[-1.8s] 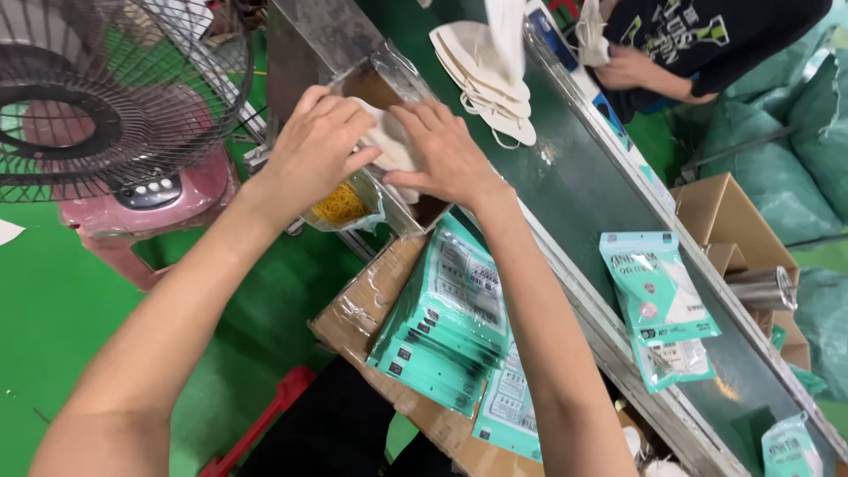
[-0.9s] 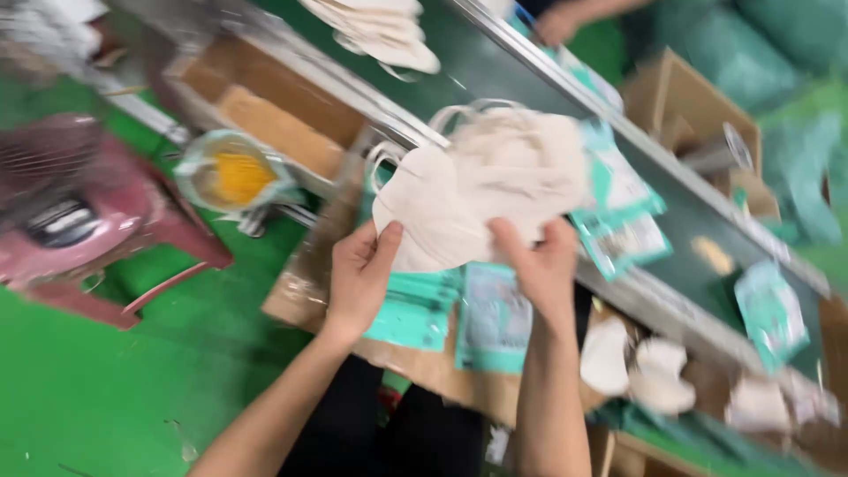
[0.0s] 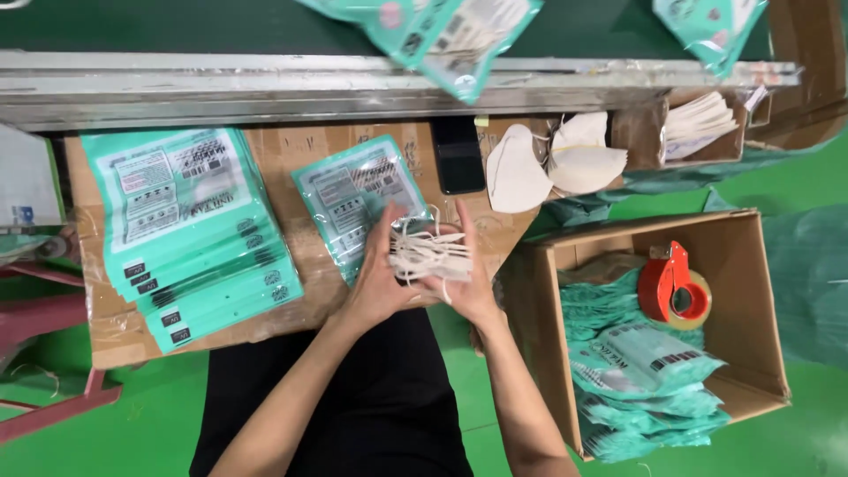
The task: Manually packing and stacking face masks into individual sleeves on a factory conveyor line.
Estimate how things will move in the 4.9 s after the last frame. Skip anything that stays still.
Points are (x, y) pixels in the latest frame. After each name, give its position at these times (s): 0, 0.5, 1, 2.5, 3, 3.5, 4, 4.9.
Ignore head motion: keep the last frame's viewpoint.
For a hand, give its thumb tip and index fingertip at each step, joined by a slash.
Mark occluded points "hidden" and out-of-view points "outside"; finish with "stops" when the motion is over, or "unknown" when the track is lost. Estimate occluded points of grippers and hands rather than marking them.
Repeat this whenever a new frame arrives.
stack of white masks: (429, 254) (514, 233) (417, 264) hidden hidden hidden hidden hidden
teal mask pouch: (358, 199) (369, 200) (348, 207) (376, 226) (419, 294) (415, 285) (410, 247) outside
stack of white masks: outside outside outside outside outside outside outside (464, 237)
left hand: (435, 286)/(387, 203) (407, 255)/(404, 234) (389, 260)/(400, 240) (421, 315)/(424, 283) (351, 263)/(348, 248) (369, 266)/(378, 253) (382, 246)/(378, 227) (427, 267)/(415, 188)
right hand: (415, 279)/(463, 205) (527, 239)/(532, 218) (434, 244)/(435, 227) (436, 264)/(450, 241) (474, 244)/(473, 239) (464, 240)/(462, 238) (421, 238)/(431, 223) (435, 241)/(442, 200)

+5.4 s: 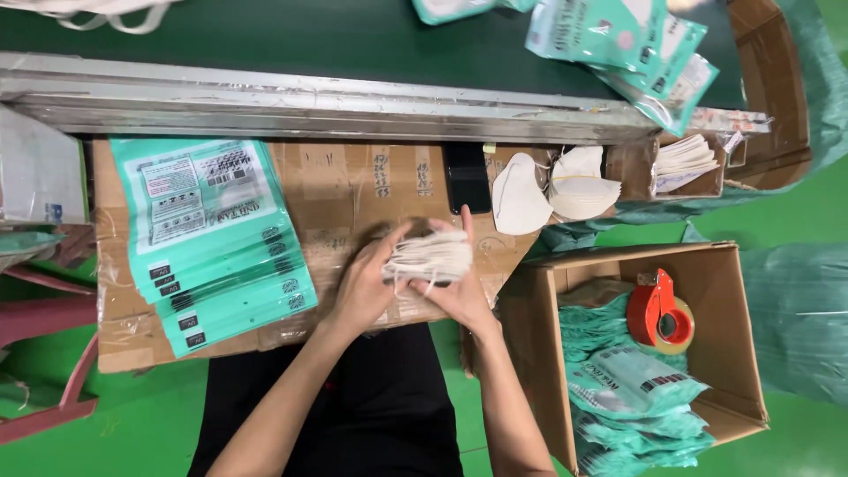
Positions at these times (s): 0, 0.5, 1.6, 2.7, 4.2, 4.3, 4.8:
stack of white masks: (429, 256) (400, 228) (417, 259) (419, 259) (424, 254) (425, 250) (321, 255)
teal mask pouch: (199, 205) (199, 205) (199, 205) (199, 205) (199, 205) (199, 205) (180, 190)
left hand: (410, 279)/(404, 224) (395, 249)/(385, 216) (345, 236)/(364, 238) (342, 244)/(369, 253) (400, 282)/(383, 228) (394, 287)/(381, 233) (211, 248)/(211, 242)
right hand: (414, 286)/(472, 210) (418, 251)/(446, 198) (515, 260)/(496, 239) (523, 261)/(501, 240) (433, 267)/(434, 243) (448, 251)/(444, 242) (350, 233)/(345, 223)

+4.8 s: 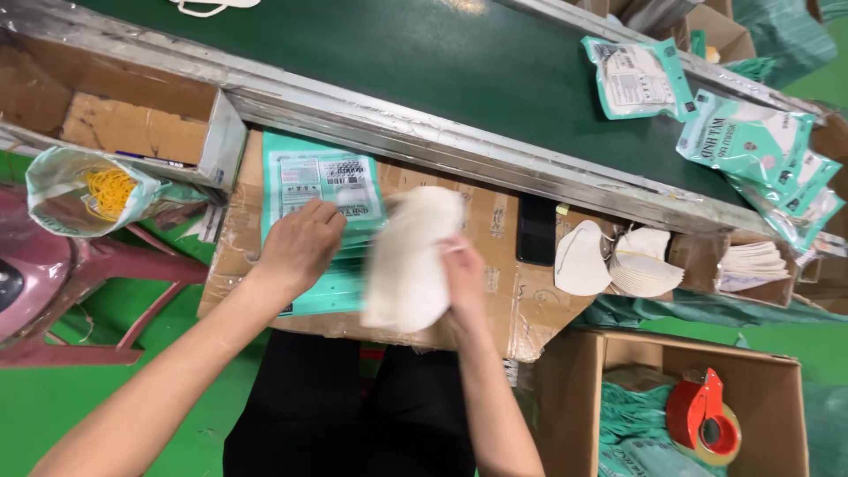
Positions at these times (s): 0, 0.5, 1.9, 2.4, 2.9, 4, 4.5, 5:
stack of white masks: (411, 261) (415, 294) hidden hidden hidden hidden hidden hidden
teal mask pouch: (322, 188) (397, 208) (417, 378) (418, 373) (392, 316) (639, 78) stops
stack of white masks: hidden (333, 77) (333, 77) (333, 77) (333, 77) (512, 239) (492, 287) (509, 274)
left hand: (331, 237)/(333, 232) (382, 248)/(382, 242) (441, 447)/(447, 417) (363, 327)/(364, 311) (353, 289)/(353, 277) (463, 294)/(459, 209) (462, 318)/(461, 249) (408, 293)/(405, 265)
right hand: (437, 248)/(434, 240) (430, 276)/(438, 266) (473, 363)/(483, 361) (495, 326)/(496, 310) (448, 288)/(450, 291) (499, 275)/(510, 259) (459, 312)/(520, 253) (527, 288)/(516, 276)

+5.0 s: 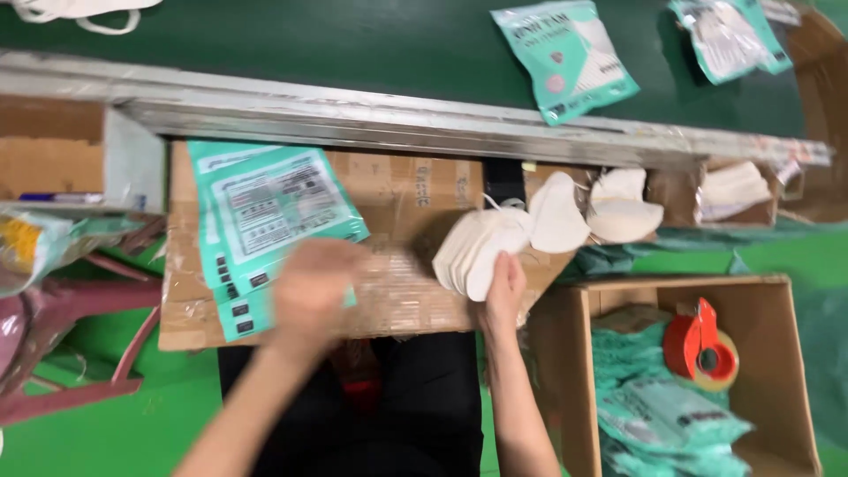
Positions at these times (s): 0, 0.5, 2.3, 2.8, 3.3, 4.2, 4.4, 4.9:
stack of white masks: (480, 249) (369, 290) hidden hidden hidden hidden hidden hidden
teal mask pouch: (281, 205) (283, 220) (445, 313) (463, 330) (411, 372) (530, 149) stops
teal mask pouch: hidden hidden hidden hidden (321, 273) (281, 265) (253, 250) (233, 249)
stack of teal mask pouches: (265, 238) (265, 238) (265, 238) (265, 238) (265, 238) (278, 278) (288, 270) (287, 273)
left hand: (374, 290)/(365, 263) (311, 276)/(311, 268) unknown
right hand: (505, 255)/(494, 245) (395, 269)/(391, 247) (449, 334)/(448, 309) (480, 343)/(478, 341) (449, 349)/(452, 342) (359, 249)/(359, 225) (344, 234)/(350, 212) (351, 233)/(353, 210)

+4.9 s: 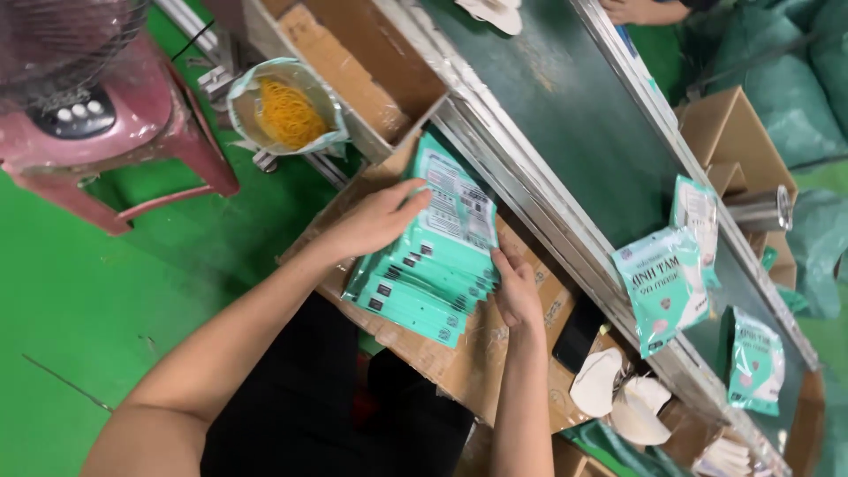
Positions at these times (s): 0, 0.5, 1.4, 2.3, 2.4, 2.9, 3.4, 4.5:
teal mask pouch: (453, 205) (464, 201) (460, 198) (568, 215) (568, 215) (568, 215) (568, 215) (528, 315)
stack of white masks: (493, 13) (493, 13) (493, 13) (632, 266) (654, 333) (572, 332) (570, 333) (510, 366)
left hand: (425, 193)/(421, 181) (431, 196)/(414, 170) (406, 190)/(397, 166) (598, 239)/(618, 238) (591, 307)/(627, 297) (527, 354)/(549, 271) (526, 341)/(537, 289) (520, 325)/(521, 322)
right hand: (497, 251)/(494, 236) (493, 248)/(502, 227) (501, 225)/(486, 209) (642, 324)/(695, 301) (607, 331)/(647, 309) (537, 341)/(586, 317) (538, 349)/(547, 333) (528, 330)/(541, 334)

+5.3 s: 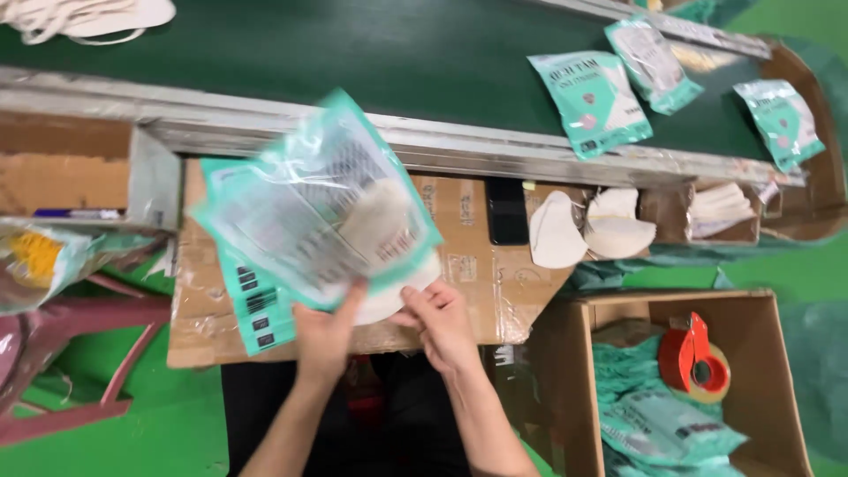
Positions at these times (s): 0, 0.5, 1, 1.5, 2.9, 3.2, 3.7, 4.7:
teal mask pouch: (325, 205) (398, 310) (398, 347) (388, 333) (530, 86) stops
stack of white masks: (86, 16) (86, 16) (86, 16) (86, 16) (460, 288) (463, 298) (464, 278) (408, 307)
teal mask pouch: hidden (312, 249) (312, 249) (312, 249) (312, 249) (312, 249) (312, 249) (368, 244)
left hand: (358, 278)/(353, 261) (403, 329)/(397, 290) (331, 329)/(330, 315) (366, 318)/(366, 309) (443, 318)/(421, 230) (446, 319)/(437, 248) (357, 315)/(366, 288) (388, 304)/(387, 288)
right hand: (411, 287)/(400, 277) (429, 331)/(439, 309) (453, 293)/(456, 289) (419, 300)/(424, 300) (448, 304)/(482, 258) (438, 318)/(499, 256) (480, 295)/(482, 285) (414, 290)/(428, 275)

